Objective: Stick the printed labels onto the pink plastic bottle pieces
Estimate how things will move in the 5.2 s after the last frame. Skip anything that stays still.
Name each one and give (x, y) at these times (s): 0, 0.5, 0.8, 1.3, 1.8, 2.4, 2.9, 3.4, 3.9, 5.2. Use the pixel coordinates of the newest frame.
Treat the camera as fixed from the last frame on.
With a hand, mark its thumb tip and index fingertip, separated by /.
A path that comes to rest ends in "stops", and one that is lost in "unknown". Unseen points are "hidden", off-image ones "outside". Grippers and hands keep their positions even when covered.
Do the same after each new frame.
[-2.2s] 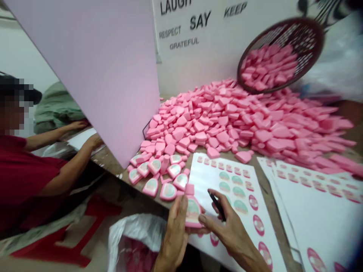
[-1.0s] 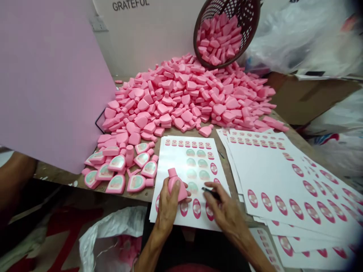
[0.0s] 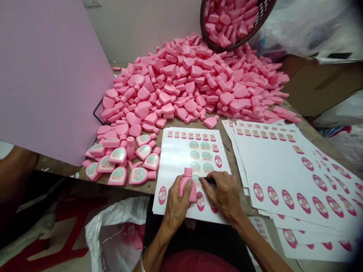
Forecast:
black tweezers: (209, 180) (217, 181) (205, 186) (204, 187) (204, 178) (206, 179) (218, 119) (218, 125) (215, 161) (211, 163)
pink plastic bottle: (188, 187) (185, 187) (184, 187) (184, 187) (183, 187) (186, 185) (115, 150) (119, 156) stops
pink plastic bottle: (210, 122) (210, 122) (210, 122) (210, 122) (210, 122) (210, 122) (210, 120) (209, 129) (192, 175) (191, 167)
pale green printed label: (196, 180) (196, 184) (184, 188) (183, 189) (183, 189) (187, 186) (115, 150) (119, 155) stops
left hand: (192, 180)/(193, 181) (176, 175)/(190, 176) (169, 174)/(190, 174) (167, 174)/(189, 174) (188, 191)/(190, 181) (181, 180)/(187, 180) (114, 143)/(112, 143) (153, 146)/(154, 144) (200, 169)/(196, 170) (196, 161)/(195, 161)
right hand: (203, 179)/(207, 179) (207, 179)/(205, 174) (195, 184)/(192, 181) (194, 185)/(191, 181) (199, 179)/(198, 171) (194, 190)/(200, 167) (207, 121)/(219, 120) (202, 137)/(213, 127) (214, 161)/(213, 161) (205, 162)/(208, 163)

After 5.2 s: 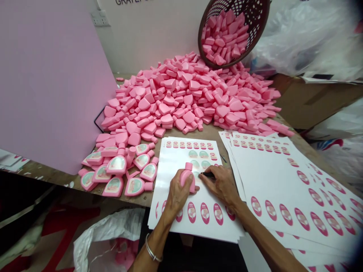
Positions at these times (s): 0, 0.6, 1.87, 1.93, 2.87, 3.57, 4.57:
black tweezers: (208, 175) (211, 183) (207, 179) (217, 170) hidden (242, 185) (229, 173)
pink plastic bottle: (187, 179) (187, 182) (186, 181) (185, 180) (143, 160) (136, 167) (136, 167)
pink plastic bottle: hidden hidden hidden hidden hidden (210, 198) (205, 178)
pale green printed label: (196, 175) (192, 182) (187, 183) (186, 181) hidden (135, 167) (135, 167)
left hand: (193, 173)/(192, 173) (176, 170)/(192, 173) (193, 185)/(193, 174) (193, 185)/(193, 176) (141, 156)/(138, 153) (221, 202)/(220, 207) (212, 171)/(211, 173)
right hand: (202, 174)/(205, 174) (201, 178)/(197, 172) (202, 176)/(201, 167) (205, 172)/(207, 161) unknown

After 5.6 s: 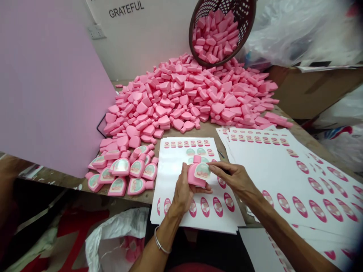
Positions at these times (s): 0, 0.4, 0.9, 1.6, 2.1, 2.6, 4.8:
black tweezers: (222, 169) (220, 173) (219, 172) (220, 164) (216, 166) (211, 167) (211, 167)
pink plastic bottle: (196, 174) (195, 173) (194, 173) (188, 178) (174, 187) (108, 250) hidden
pale green printed label: (202, 171) (197, 173) (196, 174) (190, 180) (149, 215) (113, 247) hidden
left hand: (186, 163)/(204, 168) (184, 163)/(202, 165) (182, 162)/(202, 165) (193, 175)/(195, 172) (178, 188)/(179, 183) (108, 242)/(113, 239) (73, 189)/(83, 182)
right hand: (210, 166)/(207, 165) (204, 169)/(202, 167) (203, 170)/(201, 166) (195, 172)/(202, 155) unknown

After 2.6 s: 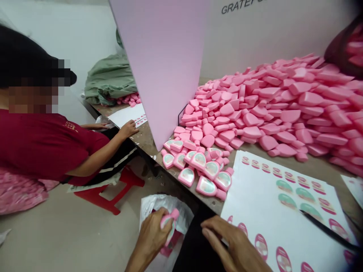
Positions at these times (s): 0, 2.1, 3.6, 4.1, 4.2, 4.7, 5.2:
white woven sack: (166, 230) (166, 230) (167, 218) (170, 220) (167, 223) (169, 214) (169, 214)
left hand: (170, 219)/(172, 218) (159, 157)/(162, 155) (132, 222)/(130, 220) (132, 224)/(129, 235) (133, 220)/(128, 219) (168, 148)/(170, 141) (179, 143)/(180, 146)
right hand: (203, 230)/(198, 231) (218, 215)/(228, 188) unknown

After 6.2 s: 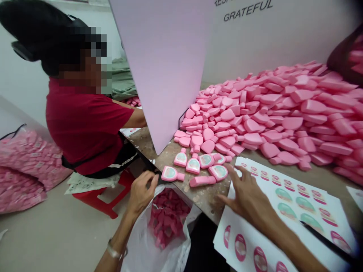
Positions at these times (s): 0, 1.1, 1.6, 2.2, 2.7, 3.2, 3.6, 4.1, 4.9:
black tweezers: (326, 242) (326, 242) (326, 242) (326, 242) (318, 234) (312, 246) outside outside (334, 238)
pink plastic bottle: hidden hidden hidden (215, 148) (208, 144) (329, 233) outside (339, 250) outside
white woven sack: (162, 230) (160, 250) (159, 244) (167, 226) (179, 220) stops
left hand: (157, 178)/(159, 181) (159, 222)/(164, 228) (183, 242)/(182, 227) (200, 256)/(200, 250) (202, 153)/(197, 147) (247, 211)/(241, 220) outside/(316, 265) (301, 236)/(282, 231) (344, 228)/(322, 224)
right hand: (218, 192)/(222, 166) (187, 249)/(183, 228) unknown

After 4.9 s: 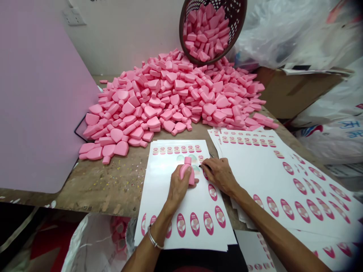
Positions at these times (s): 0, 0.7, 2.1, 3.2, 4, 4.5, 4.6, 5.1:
black tweezers: (205, 167) (207, 167) (211, 154) (204, 165) (206, 166) (214, 167) (207, 170) (200, 173)
pink plastic bottle: (187, 172) (187, 173) (187, 173) (188, 171) (187, 171) (185, 172) (183, 174) (177, 180)
pale green printed label: (196, 171) (196, 171) (196, 171) (196, 171) (196, 171) (196, 168) (190, 173) (181, 178)
left hand: (193, 165)/(192, 167) (192, 166)/(192, 167) (190, 166)/(191, 168) (191, 165)/(191, 166) (190, 165)/(191, 166) (178, 162)/(190, 164) (175, 163)/(190, 165) (169, 165)/(187, 168)
right hand: (203, 165)/(203, 167) (203, 166)/(203, 168) (202, 158)/(207, 153) (199, 166)/(202, 166) (199, 168)/(203, 168) (202, 166)/(200, 162) (196, 169)/(193, 164) (188, 174)/(184, 168)

